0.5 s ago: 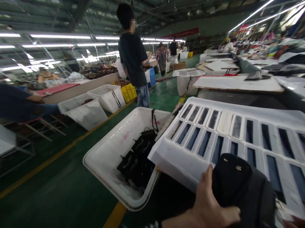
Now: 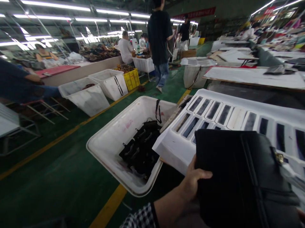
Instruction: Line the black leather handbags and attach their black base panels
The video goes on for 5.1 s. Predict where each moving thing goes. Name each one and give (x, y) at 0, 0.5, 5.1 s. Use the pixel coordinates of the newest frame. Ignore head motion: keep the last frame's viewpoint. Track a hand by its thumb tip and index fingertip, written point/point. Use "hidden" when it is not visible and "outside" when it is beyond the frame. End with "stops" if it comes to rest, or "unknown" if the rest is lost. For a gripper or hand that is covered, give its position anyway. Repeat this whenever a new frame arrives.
black leather handbag: (243, 177) (201, 153) hidden
left hand: (213, 179)/(212, 155) (173, 147)/(164, 111) unknown

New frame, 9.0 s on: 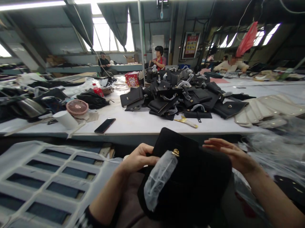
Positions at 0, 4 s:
black leather handbag with open bottom: (188, 177) (164, 171)
left hand: (164, 163)/(164, 166) (124, 159)/(121, 166)

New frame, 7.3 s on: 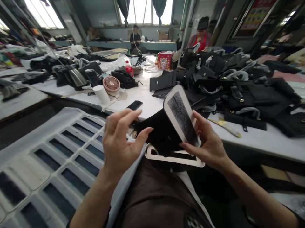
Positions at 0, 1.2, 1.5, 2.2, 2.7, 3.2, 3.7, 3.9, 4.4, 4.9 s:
black leather handbag with open bottom: (174, 161) (166, 161) (167, 163) (169, 169) (171, 171) (172, 173) (171, 175) stops
black base panel with cream border: (182, 118) (174, 144) (172, 153) (175, 151) (174, 153) (174, 154) (176, 153) stops
left hand: (150, 132)/(144, 112) (149, 143)/(150, 139) unknown
right hand: (181, 143)/(193, 113) (187, 153)/(181, 135) (185, 159)/(172, 144) (162, 153)/(163, 148) (159, 156)/(155, 149) (158, 156)/(152, 151) (158, 156)/(152, 153) (158, 155)/(152, 153) stops

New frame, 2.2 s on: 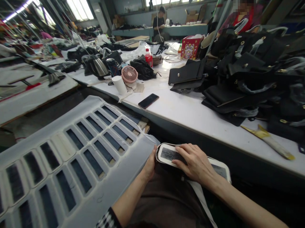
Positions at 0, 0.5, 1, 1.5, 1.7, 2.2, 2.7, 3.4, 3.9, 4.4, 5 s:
black leather handbag with open bottom: (179, 172) (181, 175) (182, 177) (180, 179) (180, 180) (180, 183) (180, 181) (171, 175) (171, 177) (170, 177) (176, 183)
left hand: (157, 146)/(167, 147) (156, 146)/(165, 146) (156, 148)/(163, 145) (159, 149)/(164, 145) (161, 150)/(164, 145) (161, 149)/(165, 145) (160, 149)/(163, 146) (205, 175)/(218, 176) (228, 192)/(232, 183) (229, 183)/(226, 181) (221, 163)/(226, 171)
right hand: (175, 160)/(176, 154) (171, 162)/(168, 152) (170, 161)/(164, 155) (170, 161)/(164, 157) (169, 160)/(164, 156) (171, 160)/(165, 155) (171, 160)/(166, 155) (219, 164)/(204, 163) (224, 162)/(204, 162) (220, 163)/(212, 166) (233, 170)/(219, 168)

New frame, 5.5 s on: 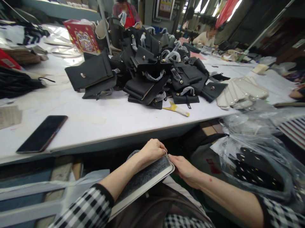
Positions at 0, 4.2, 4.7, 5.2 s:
black base panel with cream border: (141, 181) (143, 180) (141, 189) (142, 185)
left hand: (163, 152)/(168, 154) (116, 173)/(123, 175) (114, 173)/(120, 176) unknown
right hand: (167, 155)/(166, 165) (122, 168)/(123, 171) (106, 185)/(104, 185) (116, 185)/(109, 179)

